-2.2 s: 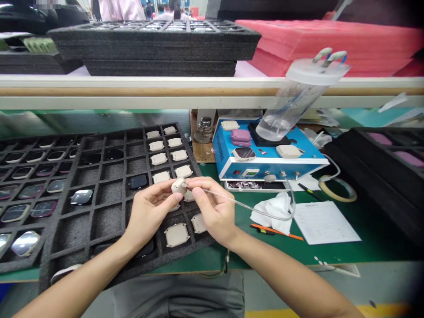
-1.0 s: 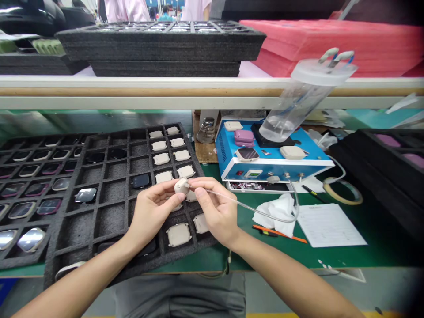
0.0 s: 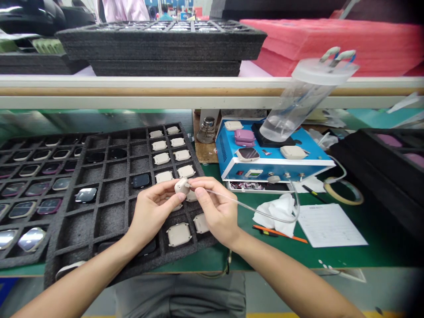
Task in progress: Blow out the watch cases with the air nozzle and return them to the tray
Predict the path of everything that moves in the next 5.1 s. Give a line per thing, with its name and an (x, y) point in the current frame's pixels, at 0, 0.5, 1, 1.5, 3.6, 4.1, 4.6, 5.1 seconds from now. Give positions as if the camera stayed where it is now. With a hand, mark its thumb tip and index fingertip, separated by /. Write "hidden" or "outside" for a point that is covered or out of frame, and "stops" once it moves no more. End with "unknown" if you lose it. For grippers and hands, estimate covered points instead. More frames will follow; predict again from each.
air nozzle with clear hose: (224, 196) (224, 196) (224, 196) (225, 196) (219, 207) (220, 205) stops
beige watch case: (182, 186) (182, 186) (182, 186) (183, 186) hidden (138, 139) stops
black watch case: (141, 181) (141, 181) (141, 181) (141, 181) (141, 181) (144, 187) (179, 192) (178, 192)
right hand: (198, 189)/(190, 187) (199, 188)/(191, 187) (198, 188)/(190, 188) (198, 188)/(190, 188) (198, 200)/(195, 197) (198, 196)/(193, 192) (197, 199)/(194, 196) (194, 197)/(188, 193)

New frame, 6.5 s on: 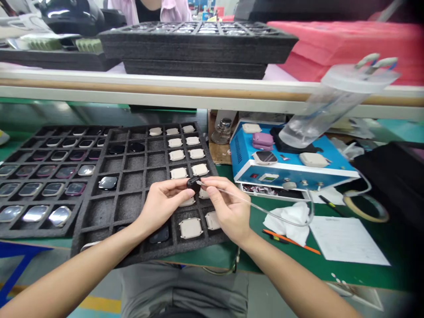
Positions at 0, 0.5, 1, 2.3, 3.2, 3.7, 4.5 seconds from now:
air nozzle with clear hose: (235, 197) (236, 195) (236, 196) (243, 202) (241, 206) (248, 202) (248, 198)
black watch case: (193, 184) (195, 183) (195, 184) (179, 182) (182, 186) (177, 182) (178, 178)
left hand: (197, 193)/(196, 182) (197, 191)/(196, 181) (198, 192)/(196, 182) (180, 180)/(188, 174) (187, 183)/(193, 182) (179, 178)/(182, 180) (181, 180)/(180, 177)
right hand: (210, 188)/(203, 186) (210, 187)/(204, 184) (209, 187)/(202, 185) (188, 184)/(186, 185) (186, 186)/(189, 190) (231, 165)/(208, 164) (217, 174)/(213, 167)

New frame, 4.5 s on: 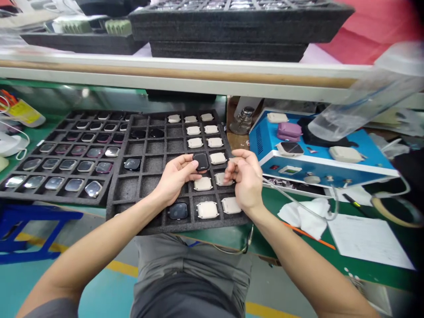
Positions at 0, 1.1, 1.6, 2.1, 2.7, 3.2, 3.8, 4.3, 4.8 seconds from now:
air nozzle with clear hose: (268, 185) (252, 183) (248, 182) (256, 183) (252, 179) (246, 177) (247, 177) (250, 176) (252, 175)
black watch case: (200, 162) (188, 154) (161, 172) (156, 170) stops
black watch case: (178, 211) (178, 211) (178, 211) (184, 216) (205, 167) stops
left hand: (204, 163)/(200, 161) (186, 159)/(191, 149) (158, 176)/(164, 169) (180, 219)/(184, 219) (206, 167)/(205, 158) (209, 171)/(210, 162) (209, 173)/(211, 162) (209, 168)/(206, 159) (209, 169)/(205, 158)
right hand: (238, 160)/(234, 154) (220, 167)/(218, 161) (219, 169)/(217, 162) (235, 168)/(227, 158) (223, 170)/(218, 170) (221, 170)/(217, 168) (221, 171)/(217, 168) (221, 167)/(216, 165) (221, 167)/(216, 165)

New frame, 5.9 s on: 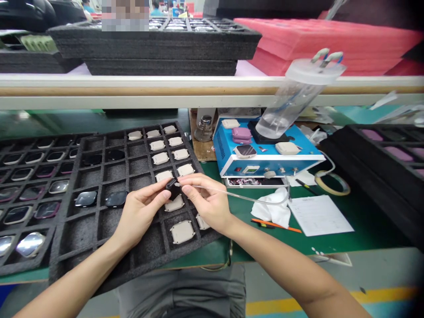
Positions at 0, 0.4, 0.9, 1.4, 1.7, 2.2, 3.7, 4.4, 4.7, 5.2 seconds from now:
air nozzle with clear hose: (215, 190) (216, 189) (226, 202) (226, 207) (219, 217) (238, 230) hidden hidden hidden hidden
black watch case: (116, 199) (116, 199) (116, 199) (116, 199) (116, 199) (116, 199) (126, 195) (135, 222) (137, 222) (99, 224)
black watch case: (173, 187) (174, 188) (170, 193) (168, 196) (162, 208) (148, 220) (154, 219) stops
small red and white sticker: hidden hidden hidden hidden hidden hidden (163, 230) (156, 256) stops
left hand: (174, 191)/(170, 179) (174, 191)/(171, 178) (166, 190)/(172, 180) (162, 202)/(171, 184) (158, 223)/(163, 200) (154, 230)/(159, 216) (122, 202)/(122, 195) (133, 229)/(134, 214) (134, 232)/(133, 218) (100, 233)/(94, 227)
right hand: (184, 187)/(178, 186) (185, 186)/(178, 187) (179, 193)/(177, 193) (172, 203)/(174, 199) (161, 215)/(166, 214) (174, 197)/(177, 196) (171, 228)/(170, 235) (152, 224)/(149, 223) (146, 225)/(142, 227) (146, 197)/(147, 202)

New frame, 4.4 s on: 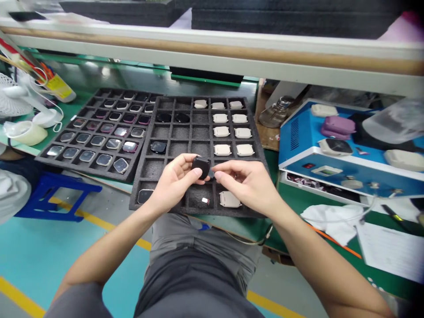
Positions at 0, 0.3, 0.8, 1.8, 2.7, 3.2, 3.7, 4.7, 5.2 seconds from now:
black watch case: (201, 169) (202, 169) (172, 160) (187, 172) (192, 183) (200, 188) (210, 185) (203, 164) (226, 163)
small red and white sticker: hidden hidden (212, 151) (199, 150) stops
left hand: (207, 170)/(202, 162) (208, 172)/(203, 164) (180, 165)/(171, 160) (186, 172)/(187, 162) (186, 183)/(196, 175) (194, 200)/(204, 171) (212, 199)/(212, 173) (206, 165)/(197, 152) (234, 168)/(224, 155)
right hand: (216, 175)/(209, 174) (213, 172)/(206, 174) (209, 153)/(207, 158) (213, 174)/(208, 175) (208, 190)/(189, 179) unknown

